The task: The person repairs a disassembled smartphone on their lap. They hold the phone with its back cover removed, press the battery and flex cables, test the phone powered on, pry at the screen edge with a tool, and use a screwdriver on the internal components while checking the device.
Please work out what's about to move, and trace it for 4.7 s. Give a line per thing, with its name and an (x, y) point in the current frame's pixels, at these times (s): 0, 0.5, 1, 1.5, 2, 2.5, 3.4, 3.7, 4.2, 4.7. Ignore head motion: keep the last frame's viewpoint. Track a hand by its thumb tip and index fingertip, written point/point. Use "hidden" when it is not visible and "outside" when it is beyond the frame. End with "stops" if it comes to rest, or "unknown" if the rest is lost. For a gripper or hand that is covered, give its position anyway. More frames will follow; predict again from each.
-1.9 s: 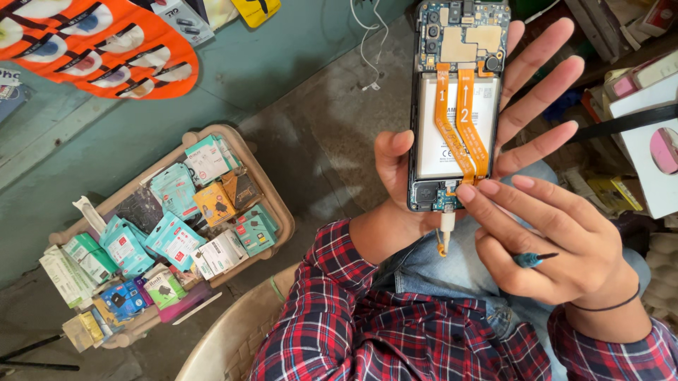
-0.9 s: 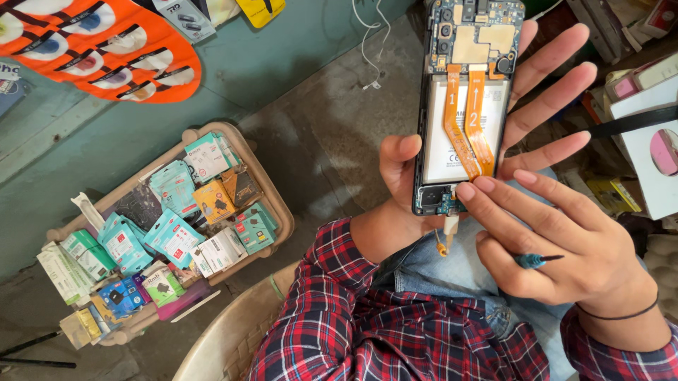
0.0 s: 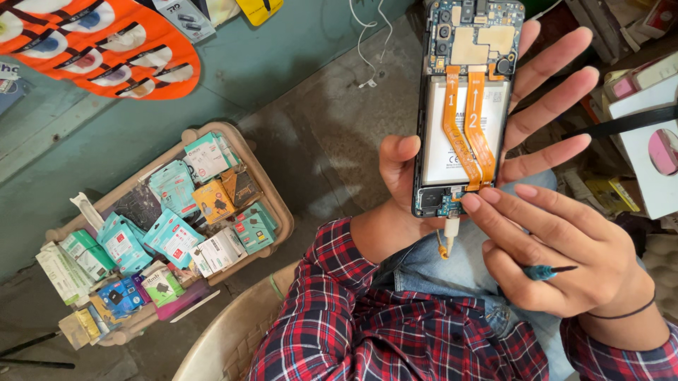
black smartphone with back cover removed: (468, 110) (461, 103) (484, 71) (493, 69) (498, 73) (504, 73) (508, 69) (456, 94) (374, 163) (388, 181)
blue precision screwdriver: (538, 272) (561, 257) (616, 199) (553, 203) (469, 205) (481, 211) (512, 193) (552, 194) (496, 262) (480, 257)
left hand: (404, 140)/(541, 17) (407, 134)/(522, 10) (519, 131)/(436, 33) (525, 131)/(434, 28) (528, 138)/(442, 24) (526, 139)/(441, 28) (527, 134)/(446, 22) (486, 145)/(407, 45) (334, 199)/(404, 103) (344, 203)/(434, 124)
right hand: (492, 228)/(505, 250) (490, 213)/(514, 235) (666, 241)/(581, 193) (555, 168)/(535, 159) (458, 182)/(459, 178) (464, 183)/(456, 183) (498, 162)/(495, 159) (543, 181)/(522, 164) (471, 246)/(499, 227) (451, 234)/(472, 226)

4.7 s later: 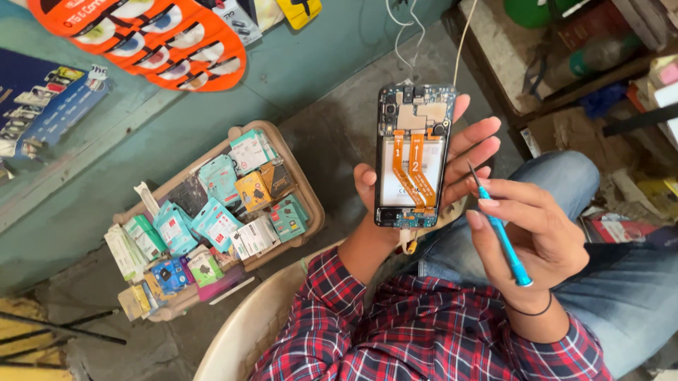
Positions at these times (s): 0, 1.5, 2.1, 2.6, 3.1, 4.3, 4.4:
black smartphone with back cover removed: (413, 157) (410, 365) (404, 343) (393, 332) (388, 326) stops
blue precision screwdriver: (500, 229) outside outside (448, 380) (473, 361) outside outside
left hand: (370, 172)/(459, 105) (341, 378)/(495, 319) (336, 349)/(477, 300) (341, 344)/(464, 282) (337, 347)/(443, 281) (337, 349)/(454, 275) (336, 352)/(453, 279)
right hand: (473, 208)/(493, 197) outside (419, 360)/(423, 376) (432, 352)/(446, 354) (456, 342)/(468, 331) outside/(497, 376) outside

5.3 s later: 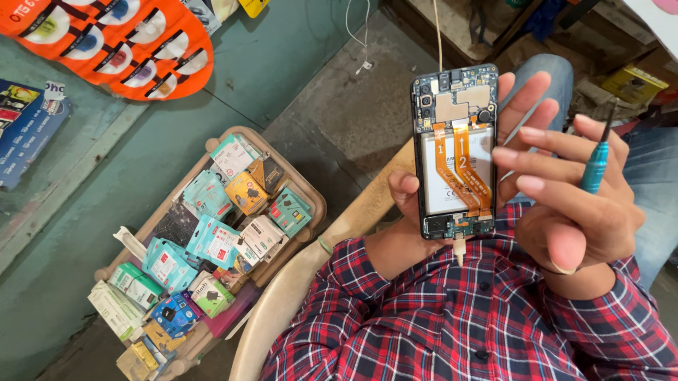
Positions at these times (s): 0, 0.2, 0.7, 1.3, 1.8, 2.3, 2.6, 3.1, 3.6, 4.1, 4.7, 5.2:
black smartphone with back cover removed: (456, 152) (455, 151) (455, 150) (456, 151) (458, 150) (457, 135) (447, 117) (446, 113) (454, 144) (455, 146) (465, 141) (462, 119)
blue precision screwdriver: (595, 167) (593, 180) (574, 168) (574, 174) (574, 174) (599, 165) (595, 148) (586, 143) (572, 189) (550, 188) (556, 178) (620, 158)
left hand: (408, 180)/(501, 88) (406, 180)/(498, 89) (411, 179)/(498, 89) (412, 176)/(500, 87) (414, 176)/(503, 84) (463, 165)/(456, 73) (480, 155)/(408, 74) (482, 152)/(400, 79) (449, 202)/(458, 72) (449, 207)/(460, 76) (464, 201)/(457, 72) (490, 171)/(418, 80)
right hand: (559, 255)/(544, 182) (534, 210)/(532, 189) (518, 169)/(520, 162) (477, 168)/(516, 170) (483, 165)/(514, 171) (529, 156)/(559, 154) (531, 142)/(556, 141) (553, 155)/(552, 138) (454, 211)/(525, 181) (443, 214)/(500, 179) (459, 202)/(517, 176) (564, 156)/(594, 136)

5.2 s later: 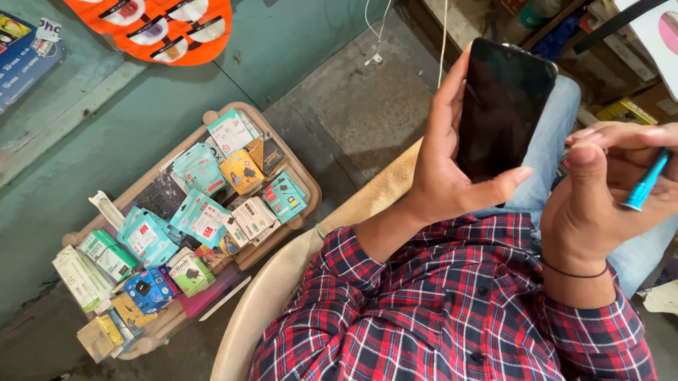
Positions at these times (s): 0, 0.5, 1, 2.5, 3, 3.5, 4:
black smartphone with back cover removed: (502, 116) (508, 119) (513, 132) (518, 140) (524, 141) (529, 140) (529, 137)
blue precision screwdriver: (651, 176) (624, 171) (633, 206) (626, 218) (640, 211) (640, 215) (639, 207)
left hand: (521, 173)/(464, 70) (525, 177)/(465, 73) (521, 201)/(490, 71) (525, 205)/(487, 81) (536, 197)/(486, 85) (539, 193)/(493, 78) (540, 191)/(493, 75)
right hand: (597, 167)/(625, 152) (604, 154)/(602, 149) (568, 153)/(578, 149) (536, 171)/(571, 161) (545, 161)/(580, 167) (553, 164)/(581, 168) (553, 159)/(585, 166)

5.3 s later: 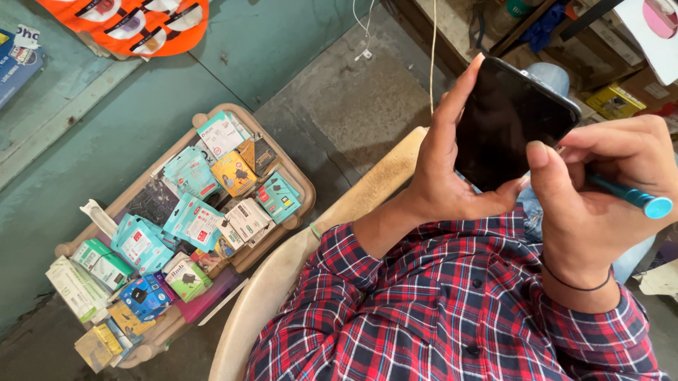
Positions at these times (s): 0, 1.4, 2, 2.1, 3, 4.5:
black smartphone with back cover removed: (512, 127) (480, 131) (490, 131) (492, 133) (507, 116) (494, 110)
blue precision screwdriver: (623, 192) (545, 222) (540, 221) (552, 217) (582, 186) (658, 163)
left hand: (527, 182)/(471, 68) (463, 189)/(499, 58) (483, 195)/(493, 59) (480, 195)/(490, 63) (516, 182)/(469, 68) (511, 172)/(462, 56)
right hand: (537, 147)/(569, 153) (493, 169)/(517, 131) (488, 171)/(514, 130) (493, 171)/(515, 135) (533, 153)/(539, 139) (639, 114)/(638, 131)

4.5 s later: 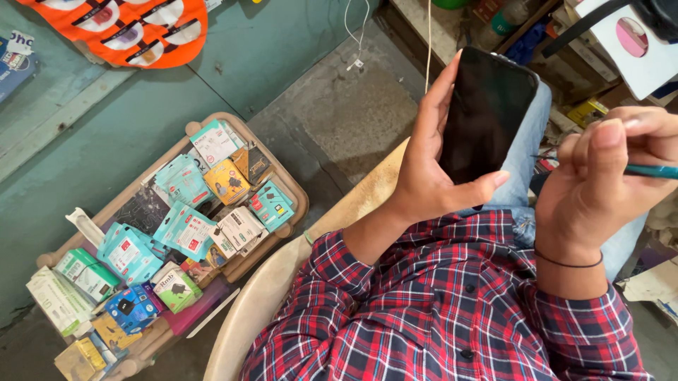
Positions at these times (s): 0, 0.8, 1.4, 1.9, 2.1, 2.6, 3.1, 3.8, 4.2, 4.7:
black smartphone with back cover removed: (485, 119) (481, 130) (485, 142) (485, 139) (486, 139) (489, 136) (492, 138) (487, 119) (475, 116) (483, 117)
blue precision screwdriver: (636, 169) (600, 189) (606, 181) (607, 175) (608, 174) (611, 176) (610, 182) (636, 169) (614, 163) (614, 165)
left hand: (501, 177)/(455, 68) (488, 186)/(466, 71) (473, 198)/(484, 80) (475, 199)/(478, 78) (475, 201)/(477, 79) (479, 202)/(476, 83) (483, 203)/(482, 80) (502, 177)/(455, 72) (491, 157)/(451, 63) (500, 165)/(454, 69)
right hand: (617, 124)/(616, 140) (558, 150)/(550, 146) (523, 134)/(529, 127) (522, 136)/(530, 132) (519, 133)/(527, 129) (522, 137)/(531, 135) (523, 139)/(534, 140) (573, 128)/(585, 134) (563, 131)/(565, 136) (579, 138)/(564, 146)

